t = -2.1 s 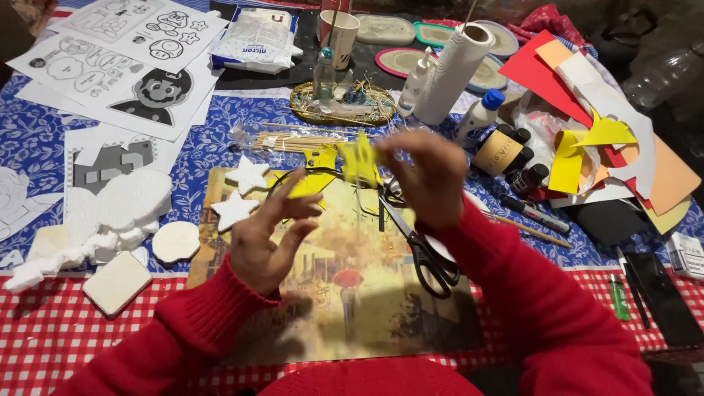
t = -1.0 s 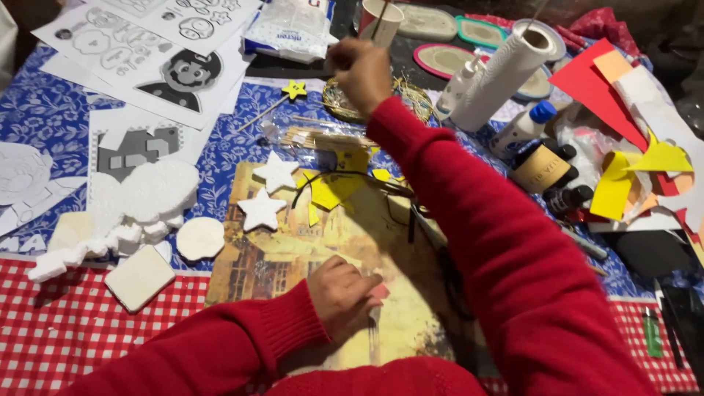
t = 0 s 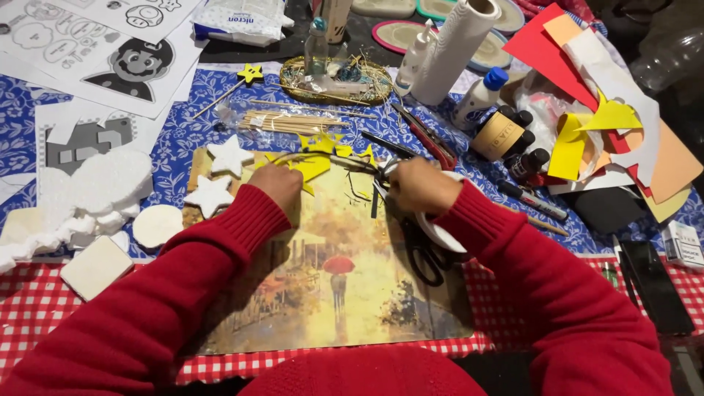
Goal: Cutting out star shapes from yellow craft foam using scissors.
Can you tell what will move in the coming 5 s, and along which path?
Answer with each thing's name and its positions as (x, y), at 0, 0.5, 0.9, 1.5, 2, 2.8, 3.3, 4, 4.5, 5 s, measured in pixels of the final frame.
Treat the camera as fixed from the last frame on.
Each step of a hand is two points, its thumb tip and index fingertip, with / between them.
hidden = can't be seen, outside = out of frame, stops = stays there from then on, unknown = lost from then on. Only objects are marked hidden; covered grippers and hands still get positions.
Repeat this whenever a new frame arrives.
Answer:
yellow foam sheet with traced stars: (310, 161) (304, 177) (324, 215) (324, 209) (322, 208) (300, 202) (306, 217) (326, 228) (316, 249) (310, 240)
black-handled scissors: (412, 236) (412, 236) (412, 236) (412, 236) (412, 236) (412, 236) (404, 233) (426, 263) (404, 237) (374, 223)
long thin black foam strip: (330, 157) (329, 168) (323, 177) stops
black pen: (387, 145) (387, 145) (387, 149) (457, 157) (454, 184) stops
left hand: (286, 196)/(282, 185) (281, 183)/(285, 180) (307, 247)/(309, 243) (307, 248)/(308, 241) (306, 244)/(309, 240) (279, 221)/(279, 211) (289, 214)/(250, 178) (311, 229)/(307, 199) (320, 240)/(316, 206) (327, 265)/(328, 261)
right hand: (397, 190)/(400, 191) (436, 240)/(434, 234) (405, 158)/(401, 149) (482, 188)/(480, 180) (527, 196)/(525, 192) (420, 234)/(422, 228) (424, 279)/(431, 258) (443, 291)/(445, 265) (387, 267)/(391, 215) (354, 264)/(359, 228)

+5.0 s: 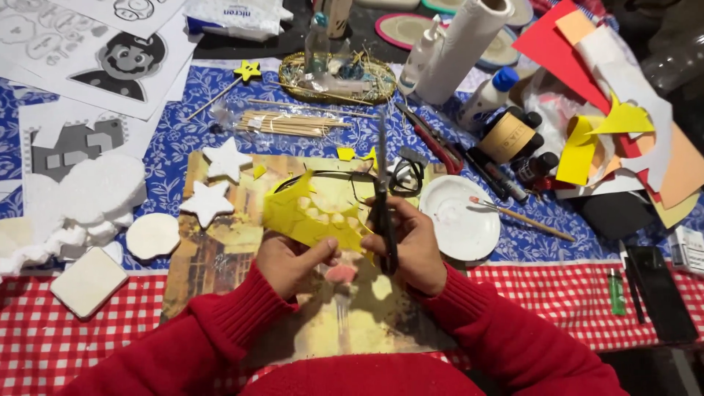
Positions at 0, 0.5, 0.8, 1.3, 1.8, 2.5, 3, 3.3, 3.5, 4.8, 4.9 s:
yellow foam sheet with traced stars: (316, 216) (276, 159) (285, 170) (308, 185) (309, 189) (313, 209) (309, 193) stops
black-handled scissors: (383, 198) (379, 288) (378, 250) (374, 242) (372, 242) (374, 234) (372, 236) stops
left hand: (331, 246)/(332, 243) (311, 181)/(308, 169) (320, 191)/(313, 179) (335, 212)/(332, 196) (339, 214)/(336, 200) (343, 221)/(332, 207) (337, 213)/(333, 197) (338, 215)/(340, 206) (336, 214)/(337, 201) (335, 214)/(333, 200) (335, 214)/(333, 197)
right hand: (360, 245)/(365, 208) (381, 331)/(368, 282) (378, 286)/(364, 253) (374, 272)/(357, 253) (373, 271)/(353, 254) (388, 273)/(356, 252) (377, 274)/(358, 251) (375, 278)/(361, 252) (375, 277)/(362, 254) (370, 277)/(367, 259) (371, 277)/(368, 258)

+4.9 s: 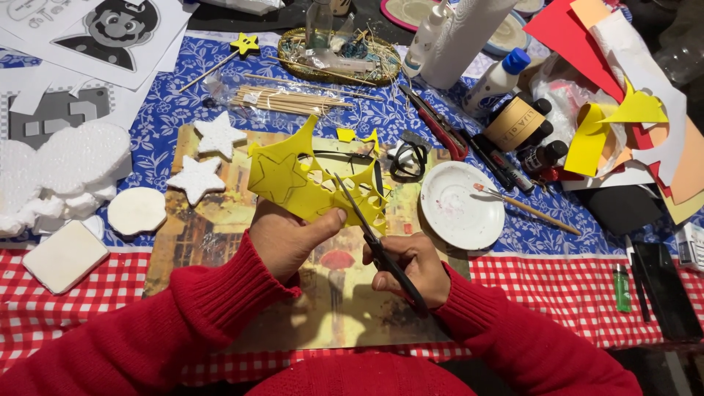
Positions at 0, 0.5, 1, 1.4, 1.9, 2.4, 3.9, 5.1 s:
yellow foam sheet with traced stars: (308, 187) (309, 199) (314, 197) (312, 197) (311, 197) (328, 216) (328, 219) (315, 164)
left hand: (338, 215)/(338, 197) (339, 213)/(334, 194) (341, 216)/(340, 198) (340, 217)/(339, 200) (339, 215)/(336, 200) (358, 227)/(355, 213) (362, 227)/(354, 208) (330, 206)/(329, 186)
right hand: (373, 286)/(370, 264) (372, 278)/(367, 269) (376, 284)/(368, 268) (378, 284)/(368, 264) (378, 284)/(368, 266) (372, 286)/(361, 269) (364, 273)/(361, 266) (370, 284)/(366, 271)

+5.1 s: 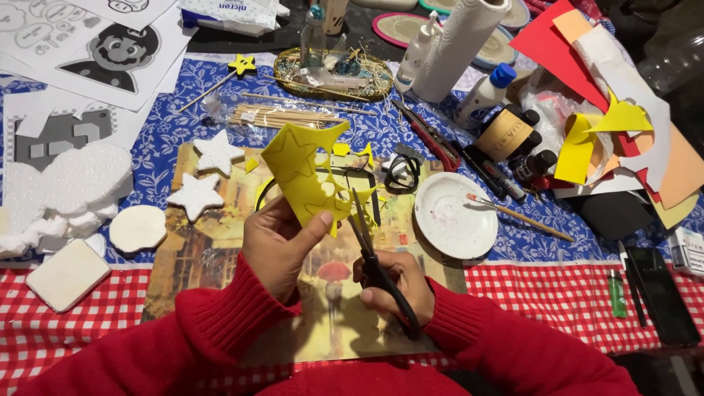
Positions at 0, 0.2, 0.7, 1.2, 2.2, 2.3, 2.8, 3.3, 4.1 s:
yellow foam sheet with traced stars: (308, 176) (322, 183) (321, 192) (321, 199) (354, 180) (354, 180) (351, 180) stops
left hand: (323, 217)/(322, 197) (334, 225)/(333, 202) (341, 232)/(339, 211) (342, 236)/(341, 214) (333, 221)/(323, 202) (333, 221)/(324, 206) (333, 222)/(324, 206) (332, 222)/(324, 208) (327, 215)/(322, 204)

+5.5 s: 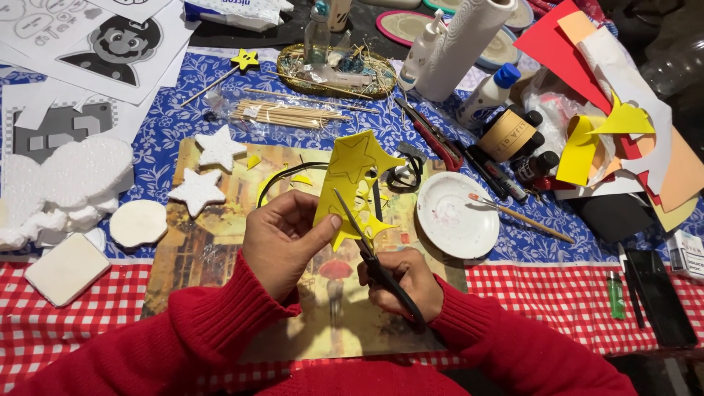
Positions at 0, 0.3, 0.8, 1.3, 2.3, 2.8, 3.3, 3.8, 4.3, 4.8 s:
yellow foam sheet with traced stars: (350, 185) (349, 182) (334, 195) (334, 199) (328, 204) (328, 204) (352, 185) (361, 199) (362, 199) (375, 199)
left hand: (335, 220)/(332, 209) (335, 220)/(333, 208) (340, 232)/(338, 215) (344, 240)/(342, 219) (347, 238)/(346, 215) (348, 238)/(347, 215) (333, 224)/(326, 208) (342, 236)/(334, 222) (344, 238)/(337, 225) (340, 233)/(330, 216)
right hand: (374, 294)/(367, 285) (375, 295)/(368, 287) (367, 301)/(360, 292) (359, 303)/(357, 296) (359, 295)/(357, 294) (360, 291)/(357, 292) (363, 297)/(360, 288) (364, 292)/(363, 288) stops

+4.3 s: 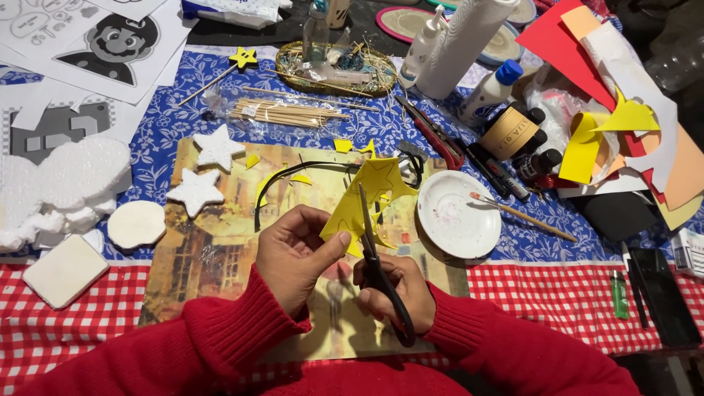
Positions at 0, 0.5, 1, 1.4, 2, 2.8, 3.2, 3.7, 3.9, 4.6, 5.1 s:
yellow foam sheet with traced stars: (361, 199) (374, 200) (376, 208) (371, 212) (372, 226) (372, 226) (369, 225) (370, 222) (367, 222) (375, 229) (374, 225)
left hand: (343, 238)/(336, 226) (339, 233)/(329, 217) (335, 229)/(325, 207) (335, 227)/(338, 219) (339, 234)/(342, 230) (339, 233)/(342, 229) (338, 233)/(343, 230) (339, 231)/(342, 227) (335, 226)/(337, 225) (341, 236)/(343, 238) (339, 236)/(342, 240)

